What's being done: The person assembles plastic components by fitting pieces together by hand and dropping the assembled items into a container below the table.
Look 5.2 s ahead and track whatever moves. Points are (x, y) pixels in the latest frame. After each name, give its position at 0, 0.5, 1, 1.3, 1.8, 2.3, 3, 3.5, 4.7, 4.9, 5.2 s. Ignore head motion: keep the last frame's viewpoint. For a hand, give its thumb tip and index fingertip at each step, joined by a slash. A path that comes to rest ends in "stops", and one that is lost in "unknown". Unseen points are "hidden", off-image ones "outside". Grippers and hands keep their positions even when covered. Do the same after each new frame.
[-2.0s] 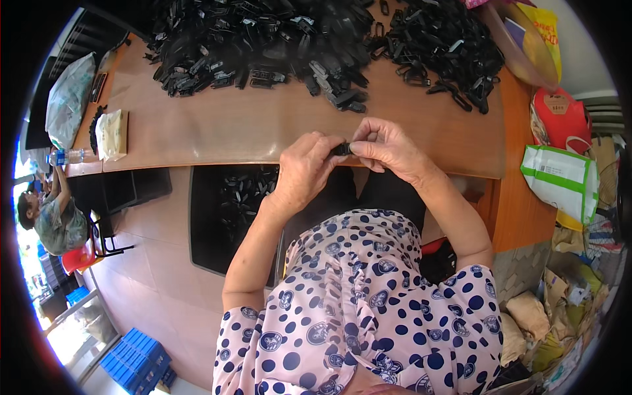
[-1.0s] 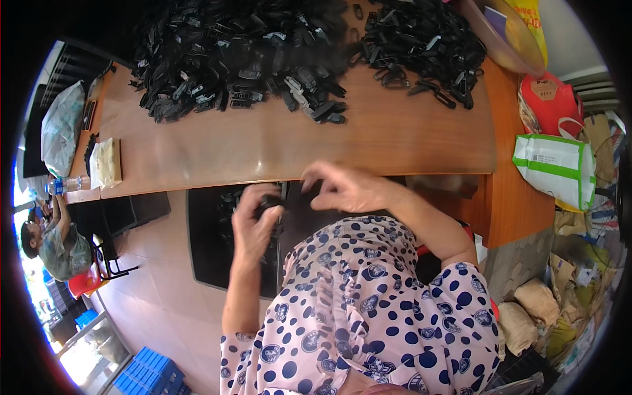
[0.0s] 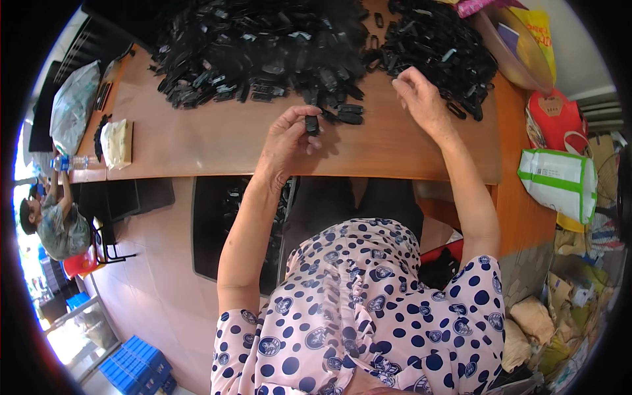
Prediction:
black plastic clip body: (312, 124) (318, 148) (332, 155) (343, 164) (356, 172) (359, 164) hidden hidden hidden hidden hidden
black plastic loop frame: hidden (331, 141) (343, 152) (352, 163) (362, 173) (363, 168) hidden hidden hidden hidden hidden
black plastic clip body: hidden hidden hidden hidden hidden hidden (317, 119) (325, 143) (342, 160) (341, 169) (337, 182)
black plastic loop frame: hidden hidden hidden hidden hidden hidden (426, 118) (343, 143) (351, 159) (349, 168) (342, 182)
left hand: (308, 122)/(317, 108) (321, 155)/(321, 138) (331, 164)/(333, 148) (341, 172)/(342, 157) (358, 180)/(356, 166) (364, 165)/(369, 157) (317, 127)/(315, 116) (333, 154)/(329, 137) (342, 167)/(341, 155) (342, 174)/(339, 162) (337, 191)/(333, 179)
right hand: (395, 83)/(400, 87) (332, 148)/(335, 133) (344, 159)/(344, 150) (358, 163)/(357, 160) (364, 168)/(354, 169) (374, 167)/(355, 175) (425, 101)/(416, 95) (349, 142)/(345, 137) (352, 158)/(355, 158) (351, 165)/(356, 165) (344, 180)/(351, 179)

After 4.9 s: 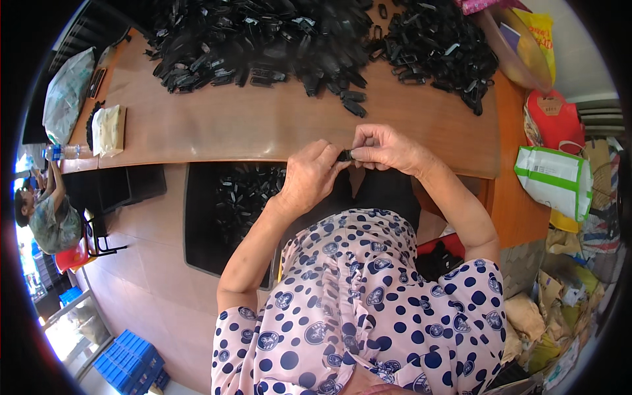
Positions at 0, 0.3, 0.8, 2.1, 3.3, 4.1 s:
black plastic clip body: (343, 156) (338, 170) (314, 176) hidden hidden hidden
black plastic loop frame: (351, 155) (344, 169) (321, 184) hidden hidden hidden
black plastic clip body: hidden hidden hidden hidden (331, 131) (351, 149)
black plastic loop frame: hidden hidden hidden (405, 77) (340, 131) (359, 149)
left hand: (343, 162)/(341, 149) (338, 179)/(334, 166) (316, 182)/(317, 171) (309, 85)/(312, 77) (330, 138)/(329, 123) (352, 159)/(349, 146)
right hand: (353, 152)/(358, 153) (346, 168)/(353, 167) (326, 169)/(299, 180) (405, 84)/(405, 79) (344, 129)/(342, 126) (365, 146)/(365, 144)

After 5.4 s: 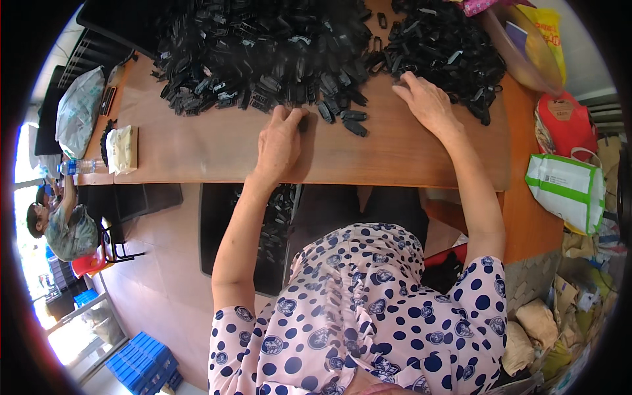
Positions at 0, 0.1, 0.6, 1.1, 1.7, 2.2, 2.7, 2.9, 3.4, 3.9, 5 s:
black plastic clip body: (302, 121) (304, 120) (321, 136) (325, 144) (333, 161) (318, 172) (309, 196) (318, 207) (286, 220) hidden hidden
black plastic loop frame: hidden hidden (429, 87) (361, 139) (346, 158) (332, 174) (319, 199) (327, 207) (295, 218) hidden hidden
black plastic clip body: (355, 127) (355, 127) (355, 127) (355, 127) (355, 127) (355, 127) (355, 127) (355, 127) (355, 127) (355, 127) (335, 138)
left hand: (297, 123)/(299, 114) (301, 124)/(302, 114) (304, 128)/(312, 116) (335, 148)/(332, 136) (335, 167)/(331, 154) (326, 180)/(320, 168) (317, 205)/(317, 188) (322, 217)/(324, 193) (298, 229)/(304, 205) (301, 165)/(301, 148) (340, 146)/(331, 146)
right hand: (400, 91)/(407, 80) (402, 90)/(409, 82) (431, 94)/(430, 78) (374, 135)/(361, 128) (350, 157)/(350, 155) (332, 164)/(331, 169) (323, 199)/(303, 194) (327, 212)/(304, 198) (302, 227)/(284, 210) (411, 86)/(412, 76) (402, 81)/(407, 83)

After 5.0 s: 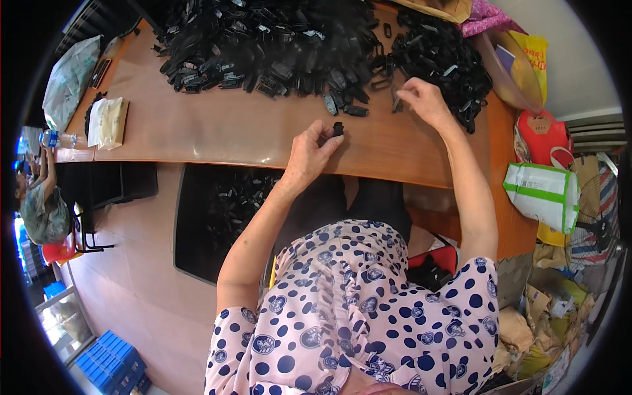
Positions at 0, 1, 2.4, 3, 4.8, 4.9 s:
black plastic clip body: (338, 129) (366, 119) (352, 143) (361, 157) (376, 154) (374, 152)
black plastic loop frame: (398, 103) (396, 106) (387, 142) (375, 155) (374, 166) (374, 164)
left hand: (340, 138)/(331, 137) (374, 121)/(372, 108) (355, 151)/(354, 137) (358, 163)/(362, 150) (369, 156)/(377, 152) (369, 156)/(377, 152)
right hand: (402, 86)/(405, 89) (407, 101)/(402, 104) (390, 133)/(377, 139) (377, 158)/(375, 152) (389, 156)/(352, 161) (385, 155)/(352, 160)

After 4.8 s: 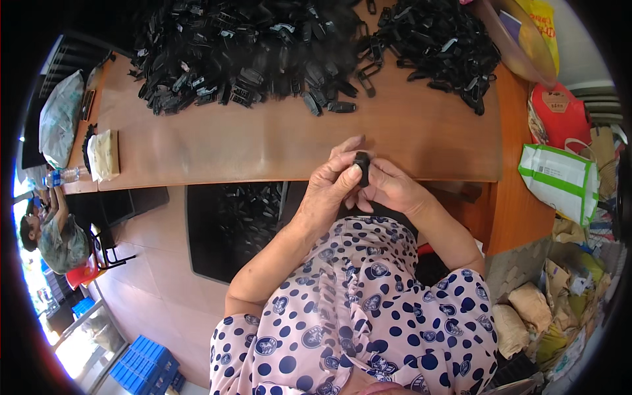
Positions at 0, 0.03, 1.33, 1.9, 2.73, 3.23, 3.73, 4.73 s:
black plastic clip body: (342, 107) (342, 107) (329, 136) (343, 150) (363, 148) hidden hidden hidden
black plastic loop frame: hidden hidden (354, 137) (357, 150) (370, 159) hidden hidden hidden
black plastic clip body: (312, 104) (312, 104) (312, 104) (312, 104) (312, 104) (312, 104) (304, 114) (335, 144)
black plastic loop frame: hidden hidden (367, 70) (367, 70) (367, 70) (367, 70) (384, 72) (350, 141)
left hand: (355, 165)/(367, 155) (355, 165)/(367, 155) (339, 147)/(335, 127) (342, 157)/(343, 140) (365, 160)/(362, 141) (310, 120)/(308, 114) (300, 123)/(304, 109) (341, 150)/(338, 134)
right hand: (378, 163)/(339, 168) (374, 162)/(339, 167) (363, 133)/(355, 129) (363, 146)/(358, 141) (375, 147)/(342, 150) (368, 107)/(368, 93) (379, 80)/(378, 65) (359, 138)/(363, 128)

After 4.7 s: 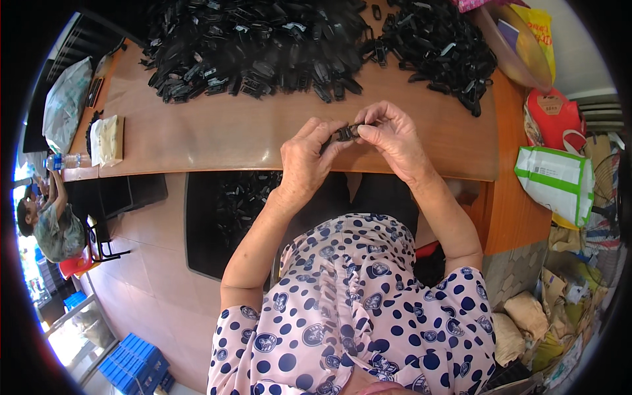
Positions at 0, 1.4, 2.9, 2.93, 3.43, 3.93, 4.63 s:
black plastic clip body: (341, 134) (312, 176) hidden hidden hidden hidden hidden
black plastic loop frame: (355, 130) (318, 178) hidden hidden hidden hidden hidden
black plastic clip body: hidden hidden (306, 115) (309, 116) (328, 140) (328, 152) (332, 153)
black plastic loop frame: hidden hidden (343, 116) (339, 117) (338, 138) (343, 140) (345, 152)
left hand: (346, 142)/(343, 125) (315, 186)/(322, 173) (299, 116)/(300, 103) (302, 120)/(303, 105) (330, 148)/(322, 130) (339, 161)/(335, 136) (337, 160)/(332, 145)
right hand: (363, 129)/(367, 120) (318, 183)/(306, 188) (348, 107)/(331, 102) (346, 110)/(330, 105) (343, 136)/(338, 130) (350, 139)/(344, 134) (353, 149)/(349, 147)

